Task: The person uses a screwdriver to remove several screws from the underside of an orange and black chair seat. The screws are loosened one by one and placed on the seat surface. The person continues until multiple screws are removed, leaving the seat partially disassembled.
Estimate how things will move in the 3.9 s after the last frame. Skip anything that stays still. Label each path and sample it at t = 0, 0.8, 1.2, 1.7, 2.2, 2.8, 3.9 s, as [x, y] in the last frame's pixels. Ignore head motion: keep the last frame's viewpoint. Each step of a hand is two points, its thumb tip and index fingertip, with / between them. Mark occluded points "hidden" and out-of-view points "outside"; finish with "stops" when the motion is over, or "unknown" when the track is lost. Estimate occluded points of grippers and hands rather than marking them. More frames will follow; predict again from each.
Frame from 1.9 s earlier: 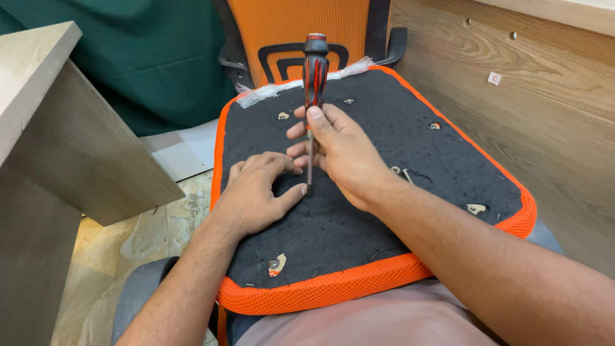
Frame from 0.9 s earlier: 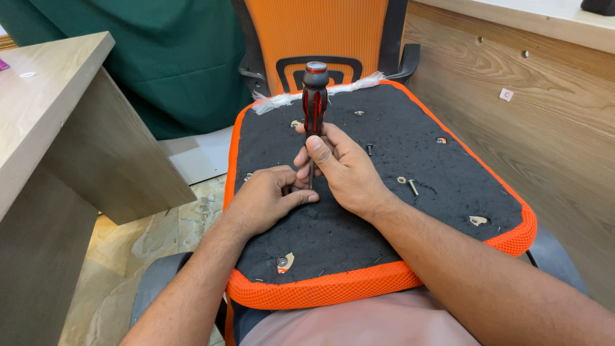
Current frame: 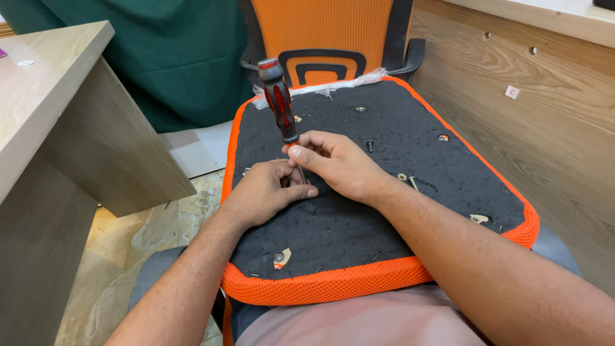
red and black screwdriver: [287, 130] [300, 127] [305, 124] [307, 125] [314, 123] [302, 124] [302, 124]
left hand: [315, 194]/[299, 193] [316, 190]/[305, 187] [317, 187]/[306, 181] [319, 188]/[309, 180] [317, 180]/[321, 168] [313, 174]/[319, 165] [315, 170]/[319, 159]
right hand: [293, 150]/[287, 155] [306, 140]/[294, 156] [311, 135]/[297, 154] [314, 135]/[301, 157] [311, 140]/[300, 156] [306, 148]/[299, 160] [313, 141]/[299, 157]

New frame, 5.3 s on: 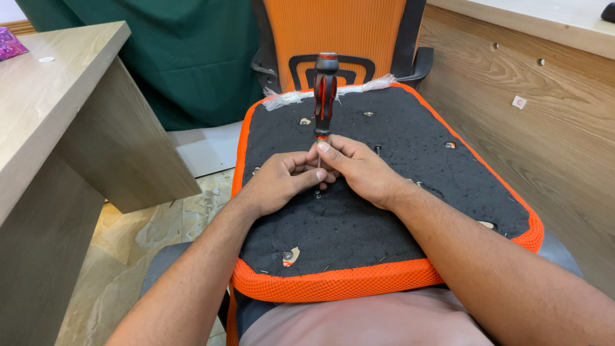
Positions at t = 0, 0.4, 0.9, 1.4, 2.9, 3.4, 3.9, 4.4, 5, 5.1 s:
red and black screwdriver: [323, 125] [325, 125] [322, 125] [327, 123] [340, 128] [333, 126] [336, 125] [336, 124] [331, 124] [325, 125]
left hand: [323, 172]/[332, 162] [324, 173]/[331, 170] [329, 178]/[321, 174] [327, 174]/[331, 172] [327, 176]/[330, 174] [331, 179]/[330, 174] [325, 177]/[334, 171] [326, 178]/[331, 172] [328, 182]/[324, 176] [330, 182]/[319, 177]

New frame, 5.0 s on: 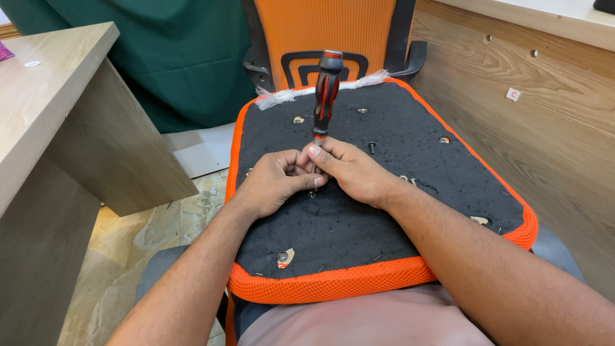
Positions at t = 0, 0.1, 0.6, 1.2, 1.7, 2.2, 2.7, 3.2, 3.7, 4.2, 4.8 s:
left hand: [321, 182]/[317, 176] [322, 181]/[312, 177] [318, 178]/[324, 174] [321, 198]/[321, 191] [329, 197]/[296, 198] [319, 198]/[307, 194] [319, 195]/[302, 196] [324, 196]/[304, 196] [320, 198]/[316, 194] [324, 195]/[307, 194] [320, 180]/[303, 192]
right hand: [314, 147]/[303, 164] [313, 149]/[302, 164] [314, 148]/[304, 160] [324, 137]/[317, 152] [322, 140]/[322, 154] [318, 149]/[318, 156] [315, 149]/[316, 156] [317, 149]/[315, 155] [317, 150]/[317, 156] [316, 153]/[317, 161] [315, 152]/[318, 161]

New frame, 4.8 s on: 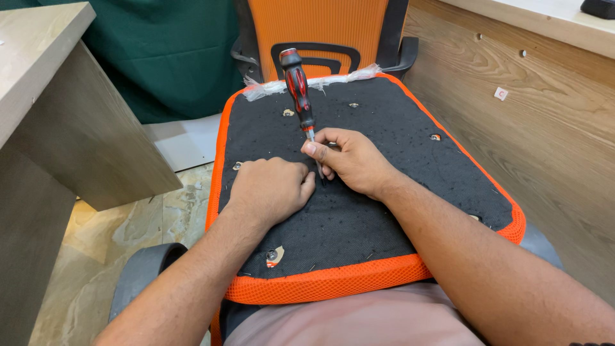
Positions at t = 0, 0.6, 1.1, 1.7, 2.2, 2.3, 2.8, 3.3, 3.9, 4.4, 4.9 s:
left hand: [311, 176]/[295, 187] [308, 193]/[287, 197] [309, 193]/[289, 192] [314, 187]/[290, 194] [310, 185]/[289, 194] [308, 186]/[288, 195] [309, 184]/[291, 192] [314, 186]/[287, 193] [316, 181]/[294, 191] [318, 188]/[286, 197] [315, 186]/[312, 180]

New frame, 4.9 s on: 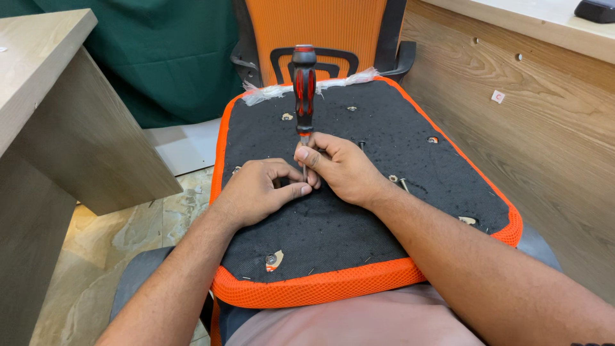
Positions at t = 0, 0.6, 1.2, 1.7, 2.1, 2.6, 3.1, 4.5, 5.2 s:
red and black screwdriver: [305, 121] [303, 118] [281, 121] [297, 121] [309, 114] [311, 109] [291, 145] [300, 133] [309, 123]
small black screw: hidden [303, 194] [302, 190] [304, 195] hidden hidden hidden [284, 168] [284, 168]
left hand: [311, 189]/[308, 183] [300, 187]/[300, 184] [297, 171]/[304, 160] [304, 173]/[313, 165] [312, 197]/[314, 179] [293, 173]/[300, 163] [287, 198]/[290, 199] [260, 187]/[249, 170] [257, 170]/[249, 147]
right hand: [301, 150]/[302, 163] [298, 152]/[291, 149] [297, 156]/[286, 154] [302, 147]/[288, 159] [310, 141]/[302, 151] [310, 139]/[302, 150] [290, 169]/[279, 165] [299, 134]/[292, 138] [306, 126]/[297, 127]

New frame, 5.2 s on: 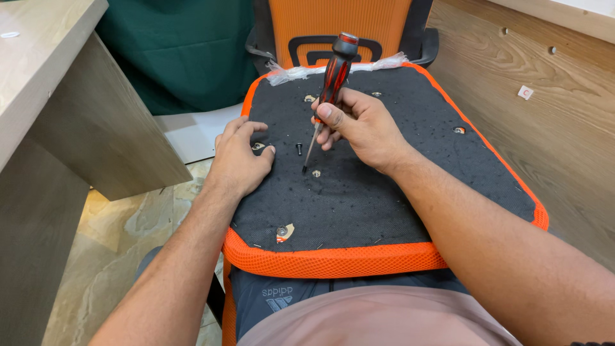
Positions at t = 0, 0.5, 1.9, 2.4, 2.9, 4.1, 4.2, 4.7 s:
red and black screwdriver: [325, 104] [320, 111] [278, 135] [272, 132] [263, 135] [255, 143] stops
orange and black chair seat: [375, 165] [360, 163] stops
left hand: [271, 153]/[263, 130] [289, 158]/[295, 157] [271, 217]/[267, 213] [263, 216]/[257, 208] [252, 220]/[247, 212] [265, 219]/[259, 214] stops
right hand: [322, 105]/[313, 108] [319, 113]/[308, 116] [276, 140]/[264, 138] [272, 140]/[261, 137] [262, 146]/[250, 142] [260, 151]/[246, 142] [259, 150]/[245, 146] [234, 99]/[240, 122]

